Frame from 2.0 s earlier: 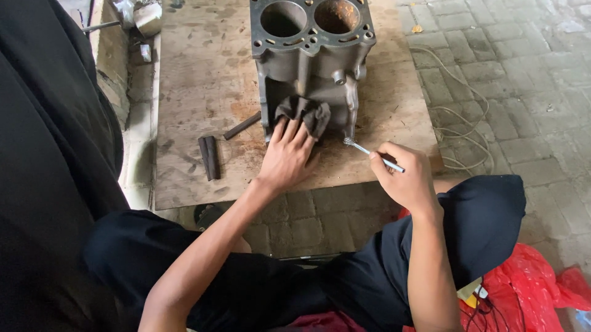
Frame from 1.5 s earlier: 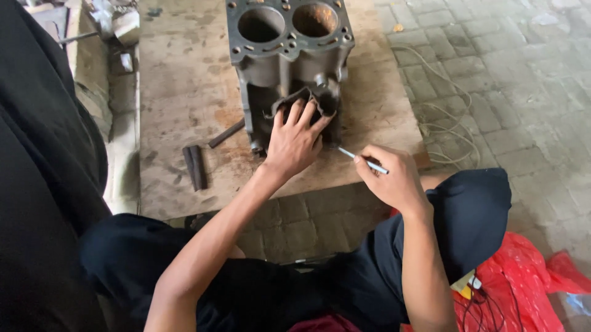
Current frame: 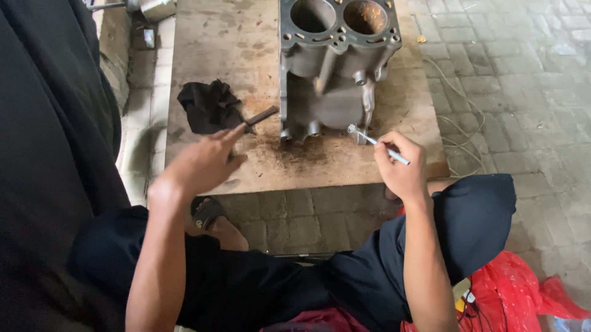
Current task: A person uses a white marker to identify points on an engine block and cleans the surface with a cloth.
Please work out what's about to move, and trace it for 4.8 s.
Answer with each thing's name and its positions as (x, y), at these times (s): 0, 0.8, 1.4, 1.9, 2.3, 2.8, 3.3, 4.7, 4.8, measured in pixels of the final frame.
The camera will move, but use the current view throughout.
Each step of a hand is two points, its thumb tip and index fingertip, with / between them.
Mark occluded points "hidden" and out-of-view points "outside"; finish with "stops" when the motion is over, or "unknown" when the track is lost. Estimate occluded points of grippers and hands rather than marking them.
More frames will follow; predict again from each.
white marker-like brush: (380, 146) (357, 149) (339, 148) (364, 148) (348, 143) (349, 148) stops
left hand: (241, 168)/(251, 128) (288, 137)/(285, 102) (262, 141)/(268, 104) (270, 153)/(280, 116) (274, 148)/(278, 118) stops
right hand: (381, 145)/(377, 147) (353, 146)/(348, 155) (338, 146)/(330, 152) (364, 144)/(354, 150) (345, 137)/(335, 147) (349, 143)/(339, 155) (353, 145)/(347, 141) (352, 142)/(342, 152) (353, 142)/(342, 151)

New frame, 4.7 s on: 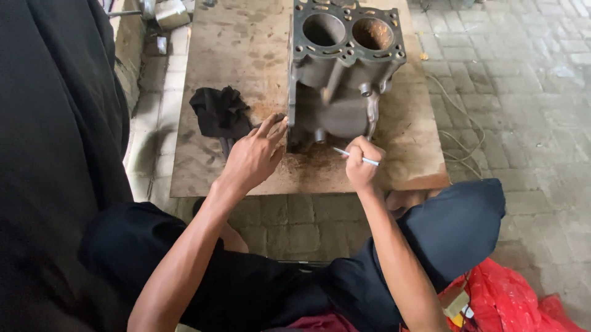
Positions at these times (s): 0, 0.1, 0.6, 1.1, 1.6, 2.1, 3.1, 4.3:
white marker-like brush: (355, 156) (354, 155) (350, 159) (350, 158) (352, 155) (330, 150) (333, 116) (336, 118)
left hand: (279, 152)/(286, 126) (281, 151)/(287, 124) (279, 151)/(286, 125) (281, 149)/(286, 126) (290, 141)/(287, 125) stops
right hand: (358, 148)/(348, 157) (358, 147)/(348, 155) (352, 148)/(342, 155) (351, 147)/(341, 156) (364, 140)/(350, 136) (329, 138)/(324, 150) (327, 110)/(325, 123) (331, 112)/(325, 124)

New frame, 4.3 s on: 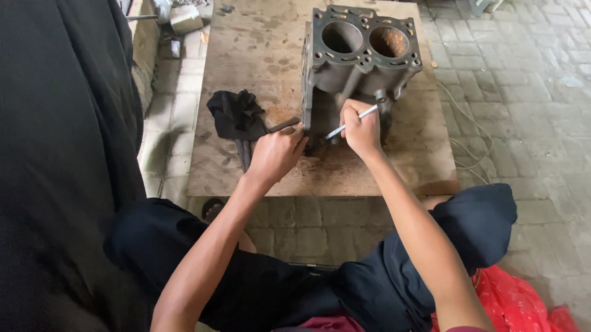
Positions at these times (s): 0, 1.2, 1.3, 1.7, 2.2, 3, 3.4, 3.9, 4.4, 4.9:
white marker-like brush: (351, 123) (415, 138) (433, 132) (410, 140) (385, 149) (383, 139) (375, 142) (392, 135) (398, 121) hidden
left hand: (304, 141)/(301, 129) (305, 114)/(296, 89) (311, 116)/(304, 92) (319, 117)/(307, 90) (323, 118)/(306, 95) (317, 115)/(304, 94) (318, 123)/(308, 104) (330, 144)/(318, 121) (336, 149)/(323, 115) (283, 94)/(289, 86)
right hand: (346, 117)/(340, 128) (429, 123)/(405, 121) (455, 122)/(426, 112) (405, 138)/(400, 115) (382, 148)/(393, 114) (363, 142)/(383, 112) (353, 154)/(393, 107) (370, 148)/(396, 103) (376, 133)/(387, 92) (386, 122)/(402, 100)

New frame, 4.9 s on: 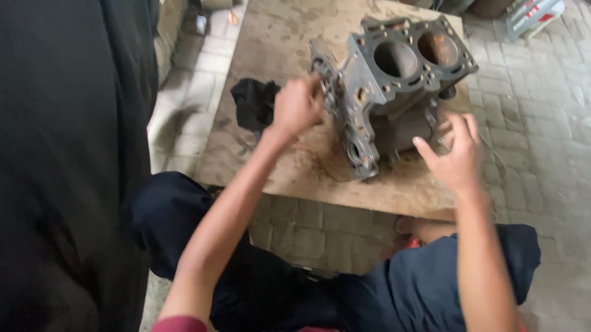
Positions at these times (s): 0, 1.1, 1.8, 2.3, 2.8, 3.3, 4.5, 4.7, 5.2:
white marker-like brush: hidden hidden (423, 132) (431, 122) (436, 132) (427, 142) (430, 127) (422, 132) (409, 132)
two-cylinder metal engine block: (393, 92) (390, 87) (379, 76) (380, 74) (382, 72) stops
left hand: (314, 92)/(322, 85) (330, 35)/(313, 55) (309, 73)/(306, 85) (308, 87)/(305, 90) (320, 119)/(307, 79) (322, 116)/(305, 84) (322, 118)/(305, 86) (320, 118)/(305, 86) (323, 122)/(303, 85)
right hand: (419, 139)/(440, 120) (355, 132)/(370, 150) (390, 116)/(414, 117) (392, 118)/(419, 101) (426, 120)/(427, 115) (423, 134)/(412, 131) (430, 113)/(418, 111) (420, 116)/(412, 110) (407, 123)/(396, 135)

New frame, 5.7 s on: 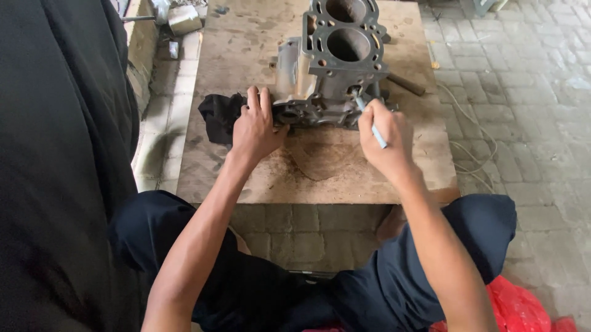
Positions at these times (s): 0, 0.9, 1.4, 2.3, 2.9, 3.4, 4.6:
white marker-like brush: (369, 119) (370, 119) (363, 123) (374, 118) (367, 125) (379, 116) (397, 100)
right hand: (366, 110)/(367, 124) (360, 107)/(355, 124) (354, 112)/(355, 127) (368, 108)/(369, 127) (359, 114)/(358, 133) (369, 111)/(370, 130) (391, 90)/(379, 105)

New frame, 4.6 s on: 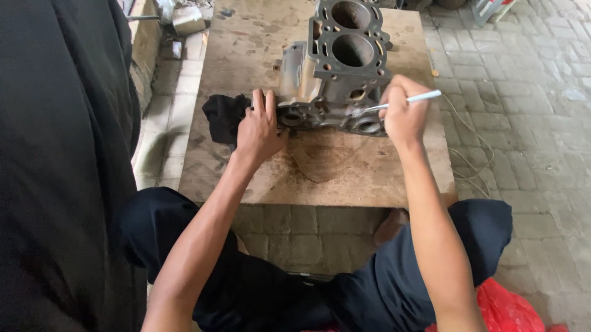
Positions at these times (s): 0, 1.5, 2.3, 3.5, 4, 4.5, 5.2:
white marker-like brush: (399, 102) (391, 109) (380, 139) (369, 126) stops
left hand: (287, 133)/(269, 94) (285, 132)/(268, 95) (283, 112)/(267, 101) stops
right hand: (393, 93)/(382, 107) (388, 98)/(377, 108) (373, 130)/(371, 124) (372, 116)/(364, 120) stops

